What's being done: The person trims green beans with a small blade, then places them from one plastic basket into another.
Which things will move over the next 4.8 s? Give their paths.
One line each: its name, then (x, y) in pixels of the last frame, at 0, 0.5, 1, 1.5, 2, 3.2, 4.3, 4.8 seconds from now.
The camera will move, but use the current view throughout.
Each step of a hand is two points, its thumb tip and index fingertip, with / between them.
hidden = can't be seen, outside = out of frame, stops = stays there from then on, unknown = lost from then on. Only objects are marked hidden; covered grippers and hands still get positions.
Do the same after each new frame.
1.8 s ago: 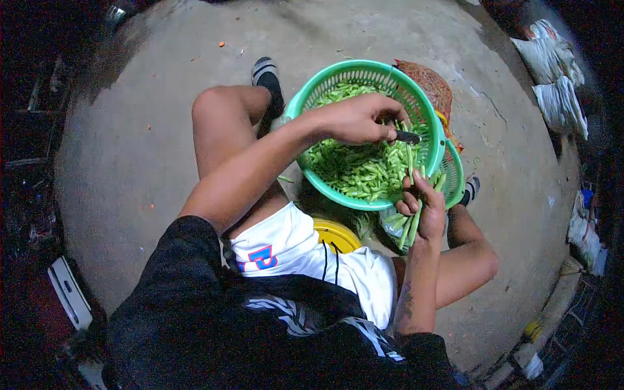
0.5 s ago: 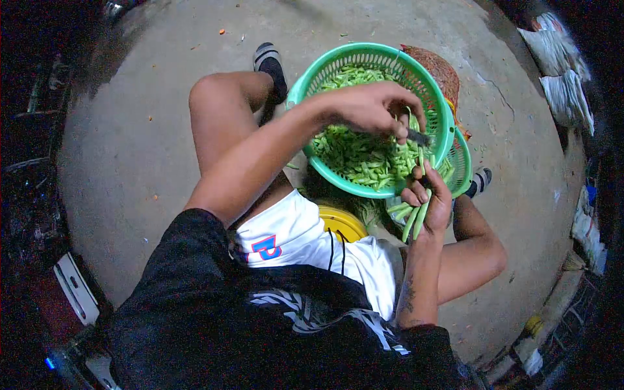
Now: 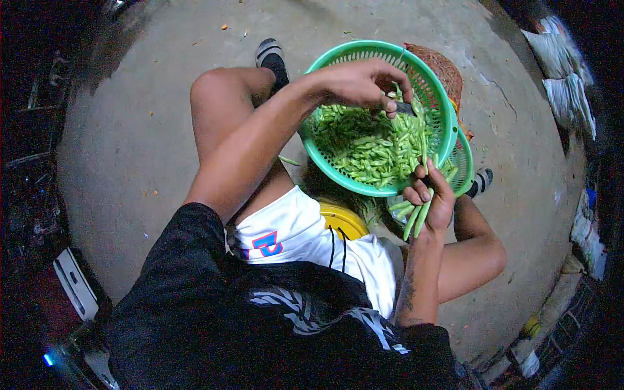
small knife blade: (404, 108) (417, 142) (407, 108) (413, 140) (413, 139) (415, 150) (414, 131) (405, 103)
left hand: (395, 115)/(408, 106) (401, 144)/(418, 132) (396, 119)/(411, 106) (399, 143)/(418, 131) (402, 144)/(421, 135) (397, 150)/(415, 142) (397, 133)/(414, 123) (392, 113)/(407, 104)
right hand: (432, 164)/(427, 160) (430, 160)/(425, 158) (429, 163)/(421, 161) (427, 162)/(419, 158) (429, 160)/(419, 158) (413, 162)/(405, 163) (425, 164)/(409, 156) (429, 167)/(414, 158)

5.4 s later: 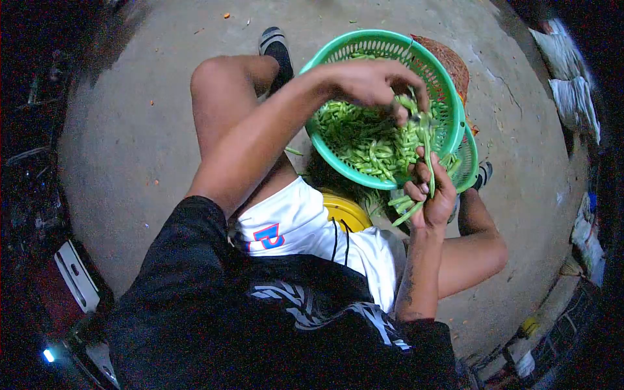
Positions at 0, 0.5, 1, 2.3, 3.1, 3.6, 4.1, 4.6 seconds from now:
small knife blade: (417, 118) (417, 122) (424, 148) (421, 129) (424, 129) (422, 118) (419, 136) (424, 114)
left hand: (407, 124)/(426, 113) (403, 126)/(421, 111) (407, 146)/(427, 133) (407, 129)/(423, 113) (409, 131)/(424, 116) (405, 122)/(422, 108) (407, 138)/(429, 124) (405, 119)/(425, 109)

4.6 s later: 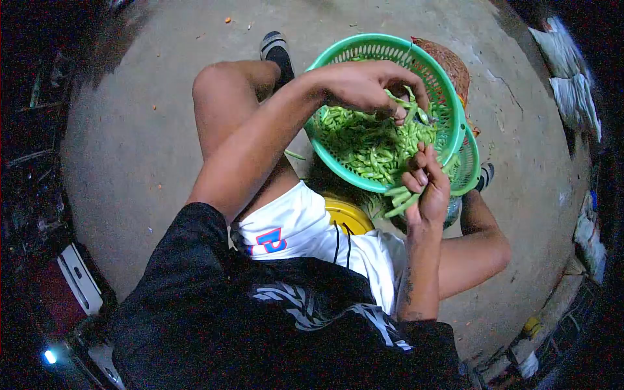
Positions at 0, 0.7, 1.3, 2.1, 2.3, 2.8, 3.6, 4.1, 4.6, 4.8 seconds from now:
small knife blade: (422, 118) (417, 141) (415, 113) (410, 105) (419, 123) (419, 124) (416, 111) (423, 145) stops
left hand: (404, 123)/(423, 113) (401, 139)/(419, 132) (397, 116)/(411, 100) (399, 112)/(411, 101) (401, 124)/(418, 112) (400, 127)/(419, 113) (398, 117)/(414, 104) (404, 144)/(422, 136) (402, 138)/(420, 125) (401, 134)/(416, 120)
right hand: (433, 153)/(421, 142) (426, 154)/(394, 144) (428, 159)/(409, 156) (439, 165)/(425, 164) (439, 163)/(426, 163) (438, 164)/(424, 163) (438, 161)/(424, 159) (437, 157)/(421, 157) (436, 157)/(416, 155) (432, 158)/(412, 156)

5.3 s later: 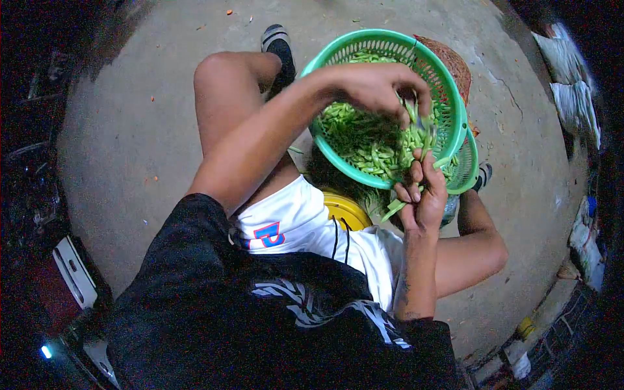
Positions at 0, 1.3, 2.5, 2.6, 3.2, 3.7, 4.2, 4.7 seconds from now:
small knife blade: (423, 125) (424, 155) (421, 110) (418, 96) (417, 101) (420, 122) (420, 117) (422, 106)
bunch of green beans: (417, 181) (417, 184) (408, 171) (409, 163) (420, 165) stops
left hand: (403, 124)/(424, 114) (406, 144)/(427, 137) (406, 113)/(427, 104) (400, 102)/(420, 93) (398, 104)/(415, 92) (400, 122)/(417, 114) (404, 119)/(422, 106) (405, 109)/(420, 98)
right hand: (434, 156)/(417, 152) (435, 155)/(423, 149) (420, 147)/(401, 140) (420, 152)/(401, 148) (429, 163)/(415, 157) (428, 160)/(416, 156) (429, 160)/(417, 155) (435, 156)/(420, 150)

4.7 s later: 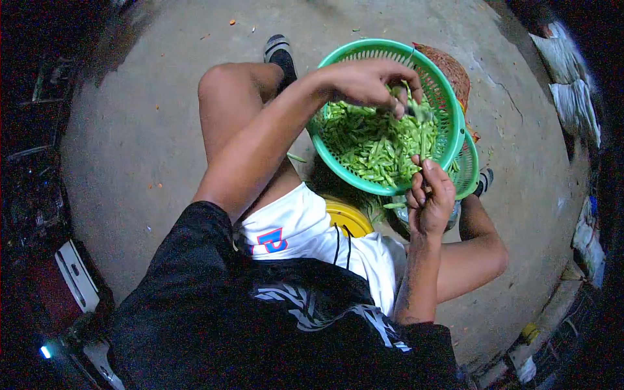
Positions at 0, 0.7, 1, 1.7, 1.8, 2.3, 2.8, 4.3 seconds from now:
small knife blade: (418, 113) (420, 117) (416, 114) (422, 116) (425, 121) (427, 148) (423, 134) (426, 122)
bunch of green beans: (421, 170) (423, 172) (424, 172) (424, 173) (426, 173) (425, 177) (426, 174) (427, 157)
left hand: (401, 117)/(417, 105) (399, 116)/(416, 100) (398, 121)/(415, 108) (406, 119)/(421, 106) (405, 122)/(420, 110) (407, 146)/(421, 128) (408, 139)/(431, 127) (414, 120)/(427, 110)
right hand: (431, 161)/(417, 156) (436, 161)/(421, 160) (435, 161)/(421, 159) (436, 160)/(421, 156) (435, 160)/(422, 155) (435, 161)/(426, 158) (436, 159)/(426, 155) (435, 145)/(426, 136)

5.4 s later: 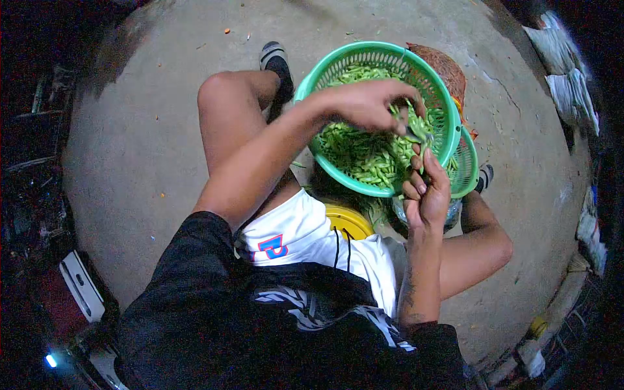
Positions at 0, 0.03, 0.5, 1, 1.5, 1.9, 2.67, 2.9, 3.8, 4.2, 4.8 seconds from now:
small knife blade: (415, 136) (417, 143) (415, 123) (412, 131) (411, 132) (412, 124) (417, 120) (420, 129) (409, 135) (412, 134) (408, 108)
bunch of green beans: (423, 158) (423, 159) (421, 155) (420, 153) (421, 154) (421, 150) (434, 148) (435, 143) (415, 153) stops
left hand: (401, 132)/(418, 119) (402, 134)/(420, 121) (403, 126)/(418, 113) (398, 132)/(413, 112) (399, 134)/(420, 123) (397, 126)/(419, 116) (400, 127)/(418, 109) (402, 132)/(420, 114) (393, 134)/(411, 118) (397, 132)/(416, 114) (389, 110)/(407, 101)
right hand: (432, 152)/(417, 146) (432, 152)/(417, 146) (428, 152)/(413, 148) (425, 152)/(415, 151) (426, 154)/(418, 152) (424, 155)/(416, 145) (451, 150)/(448, 135) (443, 151)/(444, 137) (420, 157)/(413, 154) (418, 159)/(412, 158) (420, 160)/(414, 160)

